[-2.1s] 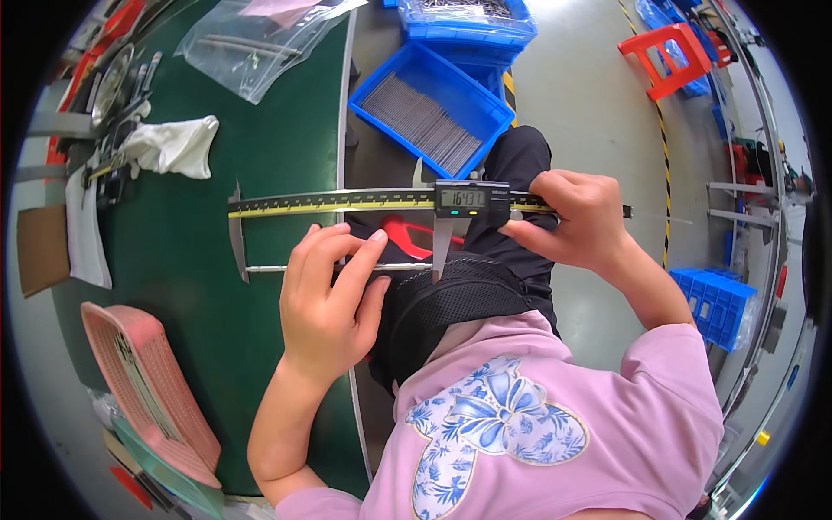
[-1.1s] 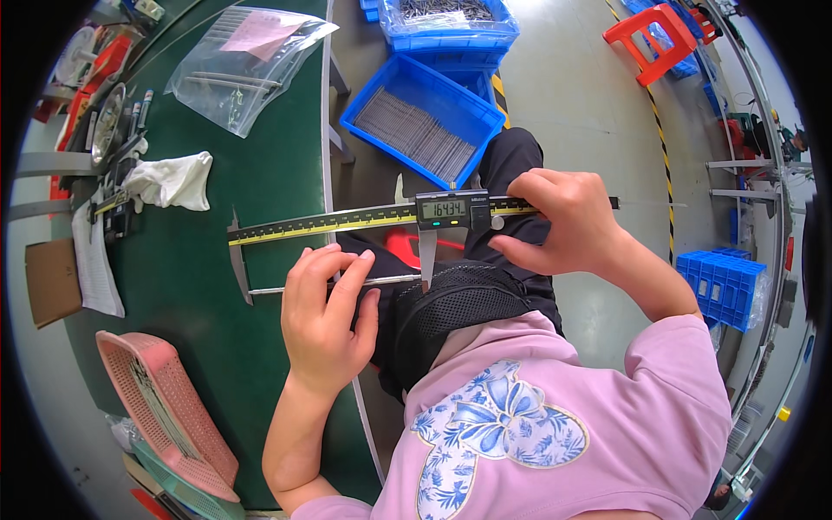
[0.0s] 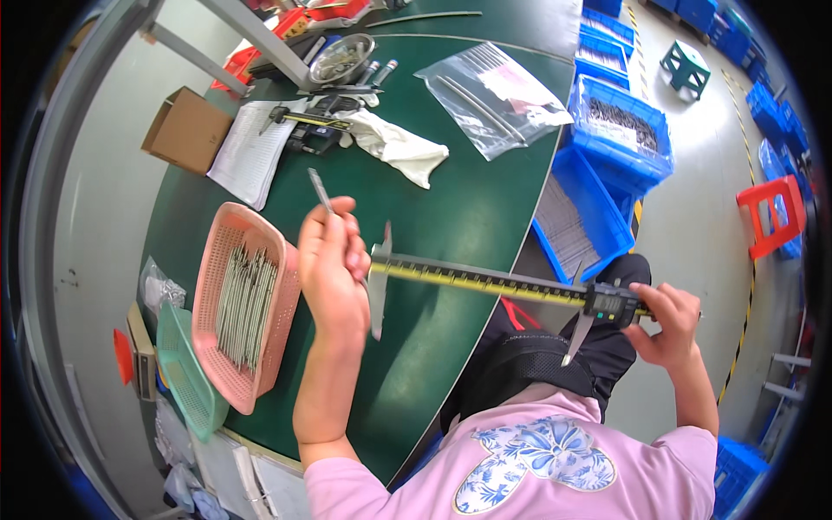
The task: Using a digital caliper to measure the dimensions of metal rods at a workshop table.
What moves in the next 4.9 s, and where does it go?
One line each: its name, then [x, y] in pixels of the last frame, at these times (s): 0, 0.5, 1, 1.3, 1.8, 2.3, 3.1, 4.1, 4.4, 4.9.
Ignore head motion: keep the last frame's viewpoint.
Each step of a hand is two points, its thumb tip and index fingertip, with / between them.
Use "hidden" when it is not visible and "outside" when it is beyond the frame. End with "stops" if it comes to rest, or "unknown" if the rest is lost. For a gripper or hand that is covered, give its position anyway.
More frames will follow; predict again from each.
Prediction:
long digital caliper: [539, 290] [537, 271] [475, 238] [457, 226] [445, 200] [280, 142] [247, 177] [323, 186] stops
thin metal rod: [341, 234] [335, 256] [290, 259] [282, 266] [274, 244] [150, 378] [133, 316] [565, 161] [559, 172] [493, 115]
left hand: [330, 217]/[346, 202] [325, 241]/[340, 223] [276, 247]/[292, 225] [264, 249]/[279, 231] [249, 235]/[262, 219] [126, 403]/[119, 392] [128, 316]/[124, 293] [493, 162]/[470, 140] [494, 151]/[487, 150] [485, 161]/[484, 143]
right hand: [624, 321]/[640, 291] [594, 297]/[596, 253] [471, 291]/[471, 220] [438, 284]/[448, 214] [393, 258]/[448, 197] [294, 152]/[301, 137] [269, 174]/[280, 172] [593, 189]/[597, 203] [605, 211]/[606, 226] [538, 170]/[538, 145]

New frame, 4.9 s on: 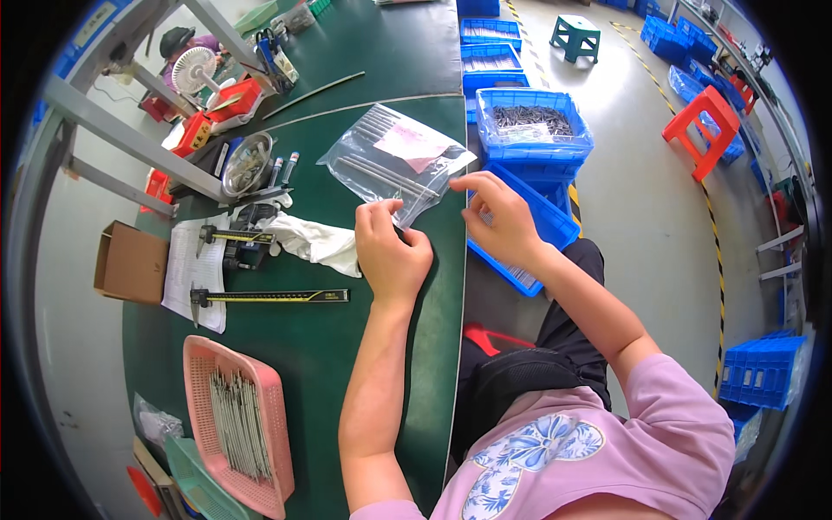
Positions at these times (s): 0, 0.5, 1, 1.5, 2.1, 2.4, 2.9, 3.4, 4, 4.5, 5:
clear zip bag of rods with pink label: [397, 164] [396, 164] [405, 224] [402, 228] [403, 229] [402, 232] [401, 234] [400, 231] [416, 233] [416, 238] [416, 242]
left hand: [407, 224]/[400, 208] [401, 228]/[400, 226] [407, 312]/[407, 299] [478, 286]/[471, 249] [477, 280]/[474, 249] [475, 276]/[472, 248] [476, 264]/[474, 247] [462, 269]/[461, 257] [414, 313]/[416, 310] [406, 322]/[407, 320] [423, 329]/[428, 327]
right hand: [459, 215]/[451, 191] [460, 205]/[457, 182] [470, 225]/[470, 237] [477, 237]/[480, 244] [482, 238]/[485, 243] [487, 234]/[491, 241] [489, 236]/[492, 246] [474, 236]/[492, 258] [494, 222]/[510, 243] [506, 228]/[515, 256] [436, 263]/[421, 260]

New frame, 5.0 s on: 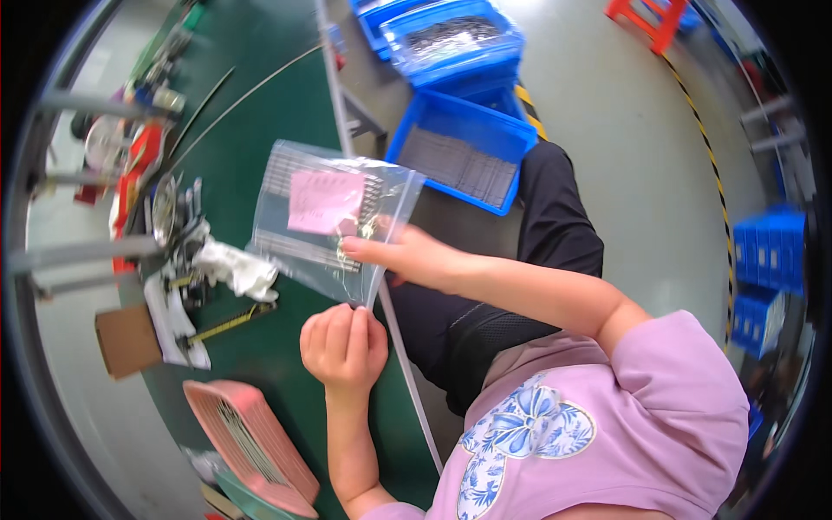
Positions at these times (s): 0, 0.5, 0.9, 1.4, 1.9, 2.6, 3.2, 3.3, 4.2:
clear zip bag of rods with pink label: [333, 218] [466, 100] [540, 87] [494, 138] [484, 144] [491, 142] hidden hidden hidden
blue bin of aligned rods: [460, 152] [460, 152] [460, 152] [460, 152] [460, 152] [464, 133] [462, 52] [460, 62] [485, 187]
left hand: [362, 311]/[363, 311] [327, 213]/[321, 191] [290, 106]/[262, 86] [313, 85]/[242, 94] [326, 74]/[242, 85] [310, 107]/[255, 95] [301, 108]/[244, 99] [298, 114]/[242, 103] [438, 342]/[412, 377]
right hand: [342, 244]/[342, 236] [544, 79]/[516, 69] [542, 72]/[532, 61] [497, 121]/[492, 126] [498, 139]/[500, 143] [512, 210]/[520, 205] [520, 135]/[518, 133] [528, 132]/[526, 130] [459, 245]/[468, 248]

